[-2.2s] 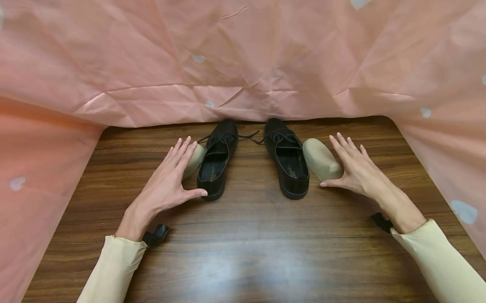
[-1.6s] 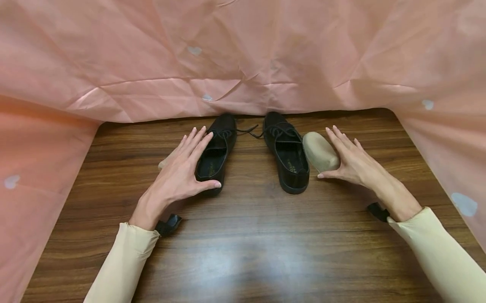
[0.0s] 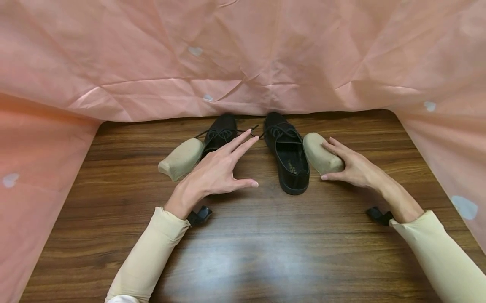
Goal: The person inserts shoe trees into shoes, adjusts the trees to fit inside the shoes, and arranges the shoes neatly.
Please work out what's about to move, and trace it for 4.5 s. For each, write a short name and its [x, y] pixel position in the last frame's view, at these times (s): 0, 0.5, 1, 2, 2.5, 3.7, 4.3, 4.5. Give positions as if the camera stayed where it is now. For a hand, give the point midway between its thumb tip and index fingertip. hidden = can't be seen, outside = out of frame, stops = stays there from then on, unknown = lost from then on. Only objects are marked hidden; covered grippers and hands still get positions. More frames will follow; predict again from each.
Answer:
beige shoe tree: [322, 154] [322, 154] [325, 152] [327, 150] [327, 151] [331, 153] [329, 159] [329, 161]
left hand: [263, 161] [274, 165] [282, 169] [285, 166] [285, 160] [290, 150] [288, 146] [287, 144]
right hand: [327, 160] [327, 160] [329, 157] [331, 155] [332, 155] [339, 157] [337, 161] [338, 162]

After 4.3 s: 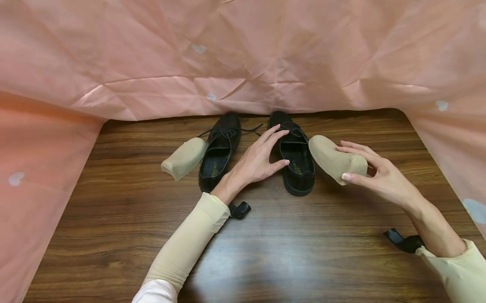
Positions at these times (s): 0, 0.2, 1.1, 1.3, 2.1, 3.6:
beige shoe tree: [336, 160] [336, 163] [325, 169] [323, 168] [316, 164] [304, 160]
black lace-up shoe: [292, 152] [292, 152] [291, 151] [290, 150] [291, 145] [291, 142]
right hand: [345, 162] [346, 164] [336, 171] [335, 171] [332, 163] [316, 157]

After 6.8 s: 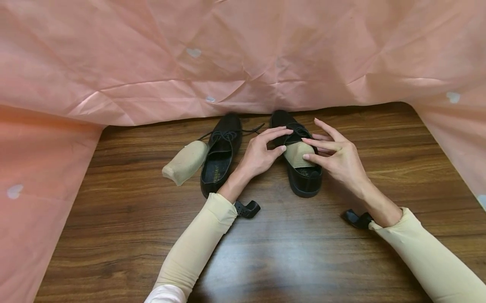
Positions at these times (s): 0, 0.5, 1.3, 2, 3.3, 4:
right hand: [309, 148] [306, 145] [305, 137] [302, 134] [304, 137] [314, 143]

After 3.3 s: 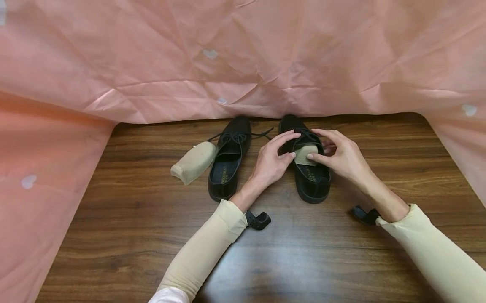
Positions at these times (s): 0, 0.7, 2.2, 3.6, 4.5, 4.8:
beige shoe tree: [305, 155] [307, 155] [313, 155] [344, 158] [360, 157] [365, 156]
black lace-up shoe: [305, 157] [306, 157] [311, 158] [341, 161] [356, 160] [361, 159]
left hand: [302, 144] [301, 151] [310, 152] [340, 155] [358, 156] [362, 153]
right hand: [314, 142] [324, 149] [332, 154] [364, 157] [382, 156] [387, 154]

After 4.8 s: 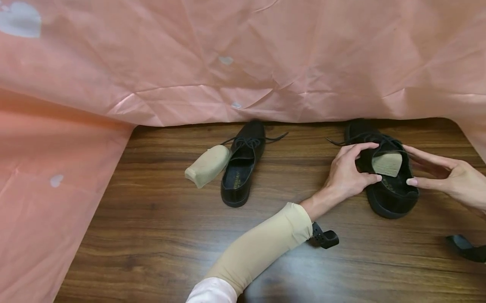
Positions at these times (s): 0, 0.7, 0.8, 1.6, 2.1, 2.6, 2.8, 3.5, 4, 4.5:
beige shoe tree: [387, 164] [397, 166] [398, 167] [406, 165] stops
black lace-up shoe: [383, 167] [391, 170] [392, 171] [399, 168] [400, 167] [399, 167] [399, 168] [396, 165] stops
left hand: [384, 161] [395, 162] [396, 163] [404, 166] [406, 164] [405, 165] [403, 165] [399, 165] [393, 161] [380, 163]
right hand: [412, 163] [421, 165] [422, 166] [428, 162] [431, 162] [430, 162] [432, 162] [443, 153] [455, 150] [434, 150]

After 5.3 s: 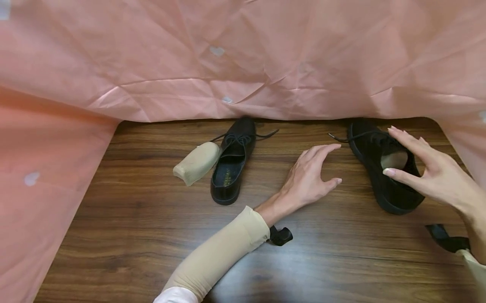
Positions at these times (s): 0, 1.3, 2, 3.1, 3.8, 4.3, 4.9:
left hand: [345, 163] [321, 169] [313, 172] [291, 168] [272, 168] [254, 164] [236, 159]
right hand: [394, 151] [351, 155] [332, 160] unknown

